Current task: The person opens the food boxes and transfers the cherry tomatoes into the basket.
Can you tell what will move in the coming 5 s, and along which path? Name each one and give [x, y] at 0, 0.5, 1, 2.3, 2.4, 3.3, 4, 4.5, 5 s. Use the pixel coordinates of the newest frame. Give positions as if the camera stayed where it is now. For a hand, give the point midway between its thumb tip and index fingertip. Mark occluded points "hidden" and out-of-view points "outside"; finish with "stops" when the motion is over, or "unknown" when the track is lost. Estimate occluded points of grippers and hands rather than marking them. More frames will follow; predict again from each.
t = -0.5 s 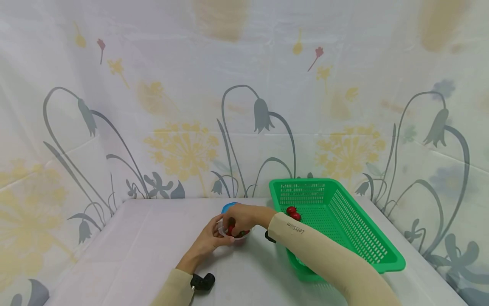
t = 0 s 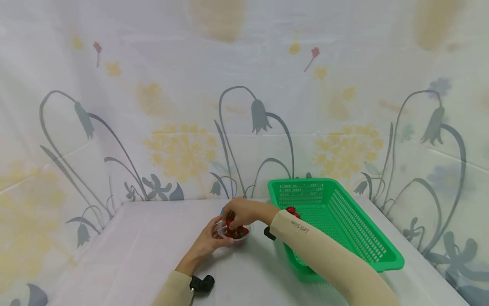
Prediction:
red cherry tomato: [229, 221] [241, 205] [270, 196] [294, 218] [294, 219] [290, 225] [290, 225] hidden hidden
right hand: [230, 224] [240, 207] [270, 197] [295, 219] [295, 219] [288, 204] [258, 196] [243, 205] [234, 218]

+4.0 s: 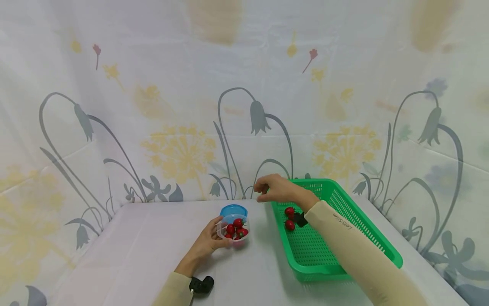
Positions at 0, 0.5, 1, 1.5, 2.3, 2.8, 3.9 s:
red cherry tomato: [238, 224] [238, 224] hidden hidden hidden hidden [232, 216]
right hand: [257, 197] [242, 205] [233, 219] [234, 225] [233, 233] [234, 234] [234, 218]

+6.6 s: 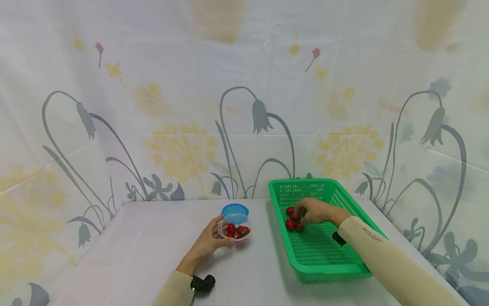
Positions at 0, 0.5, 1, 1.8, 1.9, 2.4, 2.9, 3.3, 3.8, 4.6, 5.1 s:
red cherry tomato: [244, 230] [244, 230] [244, 230] [244, 230] [244, 230] hidden hidden hidden hidden [234, 213] [246, 206]
right hand: [300, 219] [289, 204] [265, 197] [240, 217] [238, 219] [237, 227] [237, 229] [236, 232] [235, 233] [234, 222] [247, 208]

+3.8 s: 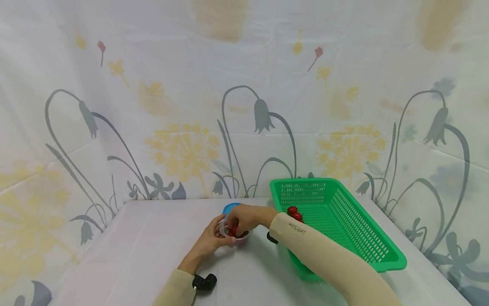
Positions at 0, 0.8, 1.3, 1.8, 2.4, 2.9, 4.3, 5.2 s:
red cherry tomato: hidden [236, 213] [248, 205] [280, 199] [294, 214] [294, 224] [294, 232] [294, 232]
right hand: [236, 232] [236, 222] [249, 207] [279, 199] [294, 215] [296, 223] [293, 218] [264, 198]

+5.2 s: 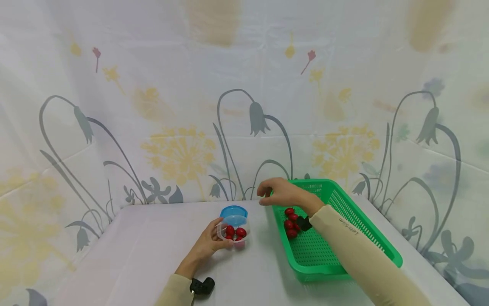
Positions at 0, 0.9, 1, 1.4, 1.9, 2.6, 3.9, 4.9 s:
red cherry tomato: [230, 230] [230, 230] [230, 230] [230, 230] [230, 230] [228, 230] [229, 230] [234, 217]
right hand: [260, 200] [233, 216] [232, 218] [232, 227] [231, 231] [229, 233] [231, 233] [236, 218]

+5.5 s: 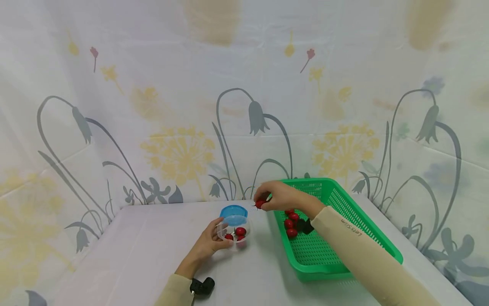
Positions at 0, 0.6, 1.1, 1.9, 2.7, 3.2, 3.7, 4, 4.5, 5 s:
red cherry tomato: hidden [298, 225] [303, 228] [311, 234] stops
red cherry tomato: [260, 203] [293, 209] [298, 222] stops
right hand: [261, 204] [294, 210] [300, 223] [299, 223] [280, 207] [256, 200] [236, 209] [230, 217] [230, 230] [229, 237]

